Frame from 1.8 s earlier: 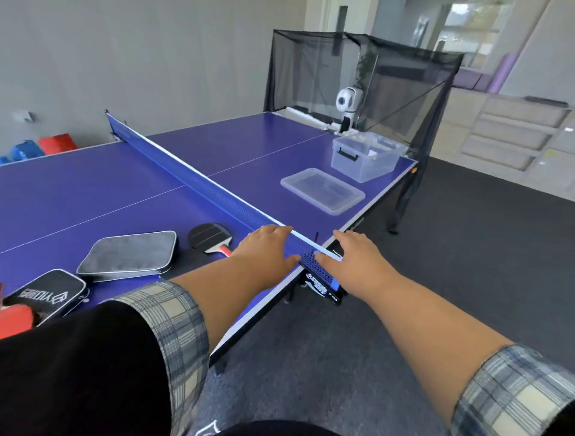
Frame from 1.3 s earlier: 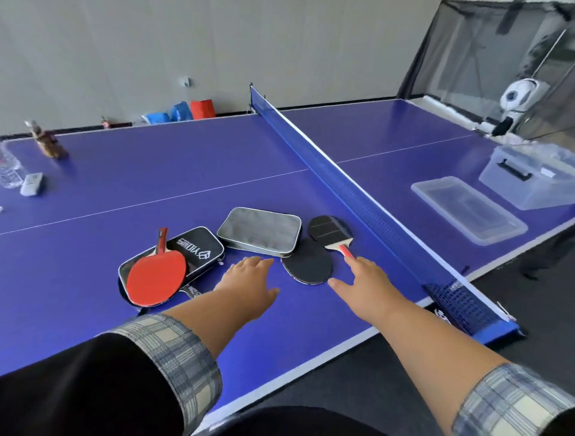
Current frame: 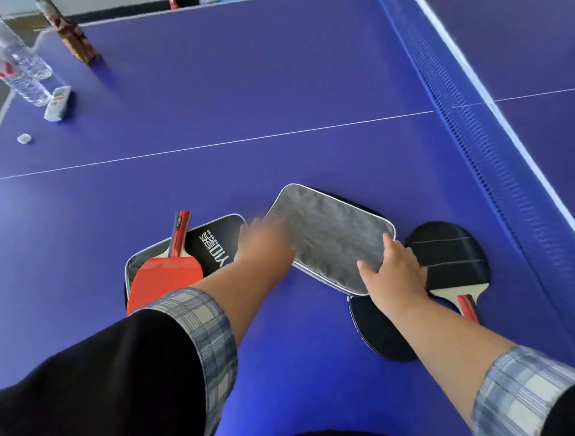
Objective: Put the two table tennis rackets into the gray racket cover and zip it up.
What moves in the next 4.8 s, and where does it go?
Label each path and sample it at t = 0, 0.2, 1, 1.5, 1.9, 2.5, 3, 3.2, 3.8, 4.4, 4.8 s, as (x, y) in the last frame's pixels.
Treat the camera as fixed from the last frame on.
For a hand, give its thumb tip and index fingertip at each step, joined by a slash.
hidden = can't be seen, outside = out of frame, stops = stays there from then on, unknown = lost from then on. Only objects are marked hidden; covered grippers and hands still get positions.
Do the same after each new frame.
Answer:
gray racket cover: (331, 238) (333, 239) (335, 262) (308, 370) (306, 400) (302, 396) (278, 429) (267, 416) (267, 398) stops
left hand: (293, 244)/(281, 220) (289, 223)/(268, 209) (272, 260)/(258, 252) (218, 381)/(232, 346) (218, 396)/(242, 363) (283, 375)/(279, 338) outside/(203, 429) outside/(158, 408) outside/(239, 418) outside/(319, 400) (349, 359)/(343, 332)
right hand: (360, 260)/(387, 234) (365, 263)/(389, 236) (393, 271)/(403, 248) (366, 413)/(376, 377) outside outside outside outside outside outside/(345, 432) (425, 357)/(422, 330)

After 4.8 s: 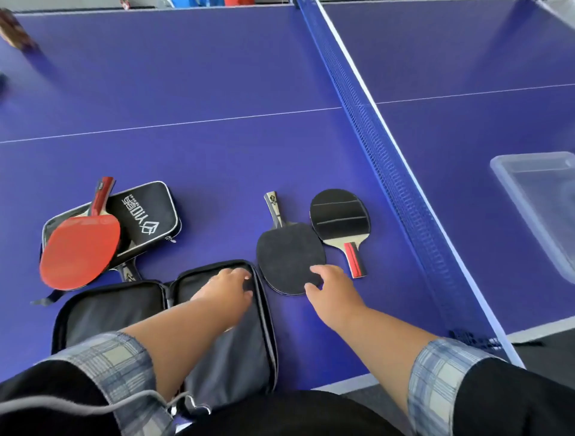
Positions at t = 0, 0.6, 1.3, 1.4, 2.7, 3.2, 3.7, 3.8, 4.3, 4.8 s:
black racket with gray handle: (289, 253) (291, 257) (226, 301) (209, 320) (223, 309) (224, 303) stops
left hand: (249, 292)/(248, 275) (269, 258)/(253, 245) (207, 289)/(216, 257) (194, 305)/(212, 272) (201, 335)/(181, 312) (199, 339)/(180, 309) (200, 342)/(181, 319) (202, 343)/(182, 311) (207, 347)/(177, 304) (207, 341)/(183, 307)
right hand: (307, 283)/(311, 267) (312, 261)/(317, 253) (266, 272)/(273, 231) (239, 289)/(244, 247) (237, 333)/(252, 308) (233, 351)/(250, 285) (241, 370)/(243, 319) (258, 399)/(259, 359) (257, 379)/(276, 366) (223, 342)/(218, 302)

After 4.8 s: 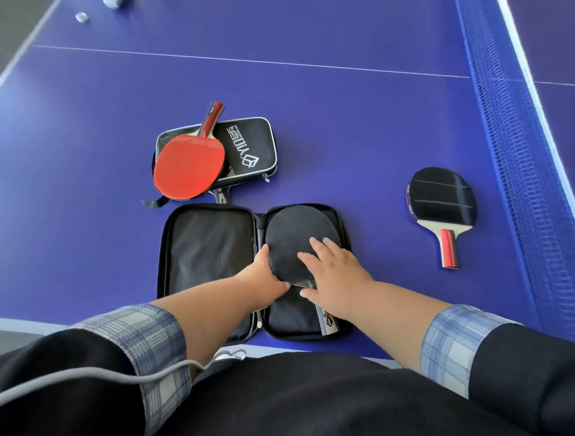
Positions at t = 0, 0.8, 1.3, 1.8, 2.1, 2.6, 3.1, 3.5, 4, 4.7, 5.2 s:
black racket with gray handle: (301, 249) hidden hidden (324, 307) (324, 307) (324, 307) (324, 307) (324, 307) (324, 307) hidden hidden
red racket with red-and-black handle: (190, 162) (186, 161) (189, 150) (250, 183) (277, 214) (308, 238) stops
left hand: (289, 282)/(267, 245) (165, 175)/(158, 172) (159, 157)/(151, 140) (222, 181)/(221, 174) (261, 194)/(260, 179) (285, 220)/(279, 207) (285, 248)/(276, 216) (284, 252)/(274, 237) (286, 252)/(279, 235) (199, 244)/(182, 211) (196, 197)/(213, 210)
right hand: (301, 288)/(301, 250) (201, 161)/(214, 155) (208, 164)/(213, 155) (249, 211)/(252, 205) (304, 245)/(313, 231) (340, 249)/(338, 236) (334, 267)/(345, 249) (326, 263)/(349, 242) (324, 262)/(352, 244) (262, 258)/(274, 235) (199, 224)/(223, 205)

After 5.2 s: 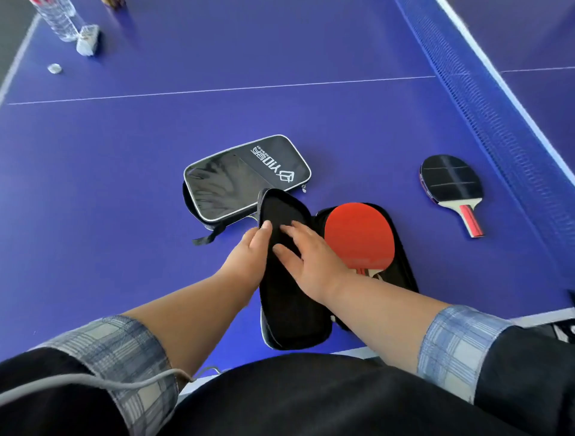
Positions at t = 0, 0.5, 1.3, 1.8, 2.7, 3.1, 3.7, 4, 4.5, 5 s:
gray racket cover: (323, 274) (365, 262) (356, 262) (371, 260) (367, 255) (366, 251) (368, 248) (367, 247) (368, 249) (363, 253)
left hand: (268, 221)/(275, 231) (370, 226)/(378, 224) (372, 263)/(383, 241) (391, 277)/(387, 243) (409, 267)/(404, 241) (407, 267)/(407, 241) (407, 267)/(405, 241) (406, 266)/(405, 241) (407, 266)/(409, 241) (408, 266)/(410, 244)
right hand: (274, 247)/(283, 224) (389, 275)/(400, 267) (399, 279)/(396, 278) (446, 259)/(419, 248) (417, 324)/(431, 330) (404, 318)/(416, 322) (397, 310)/(414, 319) (399, 310)/(396, 324) (426, 328)/(424, 341) (460, 303)/(463, 308)

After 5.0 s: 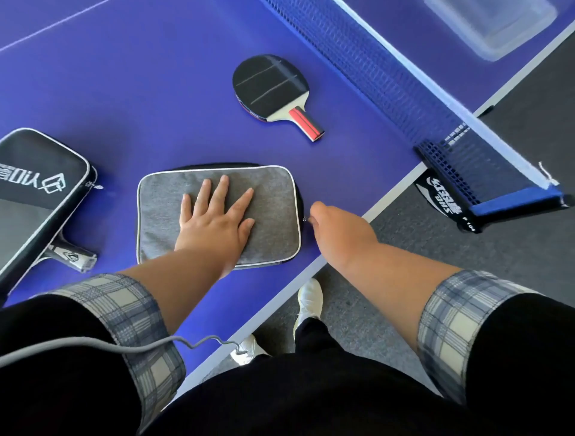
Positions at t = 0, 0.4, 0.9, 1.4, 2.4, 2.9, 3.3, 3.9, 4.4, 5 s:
gray racket cover: (219, 217) (219, 221) (222, 223) (221, 221) (242, 214) (241, 211) (241, 207) (236, 202) (238, 201) (241, 209)
left hand: (249, 215)/(246, 187) (249, 217)/(246, 192) (250, 220)/(246, 194) (251, 216)/(247, 190) (213, 165)/(220, 168) (159, 173)/(165, 179) (139, 217)/(140, 218) (169, 283)/(172, 285) (187, 289)/(192, 287) (180, 272)/(169, 251)
right hand: (322, 219)/(324, 224) (312, 173)/(314, 173) (262, 158)/(268, 159) (237, 156)/(233, 149) (186, 213)/(219, 166) (185, 211)/(201, 167) (185, 217)/(178, 186) (176, 229)/(175, 187) (176, 228)/(175, 186) (276, 183)/(282, 158)

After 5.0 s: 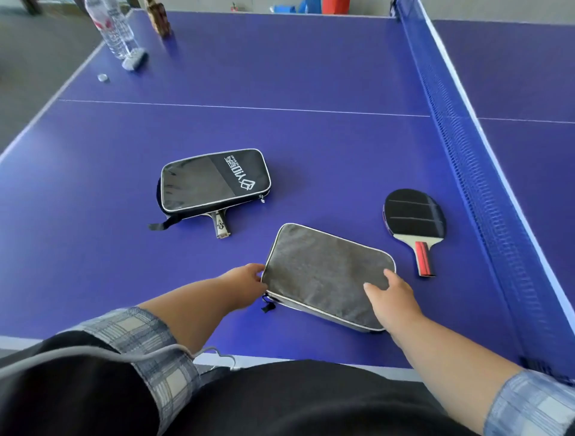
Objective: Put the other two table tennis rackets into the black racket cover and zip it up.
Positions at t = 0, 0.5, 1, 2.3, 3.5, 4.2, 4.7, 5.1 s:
gray racket cover: (329, 278) (319, 272) stops
black racket cover with white logo: (215, 183) (215, 183) (212, 182) (153, 245) (82, 241) (89, 260) (95, 255) (95, 255)
left hand: (263, 283)/(266, 265) (167, 232)/(166, 219) (164, 199)/(166, 194) (138, 264)/(138, 266) (52, 211)/(57, 204) (34, 271)/(63, 246) (68, 262)/(91, 252) (155, 222)/(168, 207)
right hand: (368, 282)/(385, 268) (277, 233)/(292, 215) (253, 169)/(258, 172) (163, 279)/(167, 275) (64, 249)/(77, 230) (84, 279)/(112, 252) (131, 247)/(154, 235) (213, 236)/(226, 229)

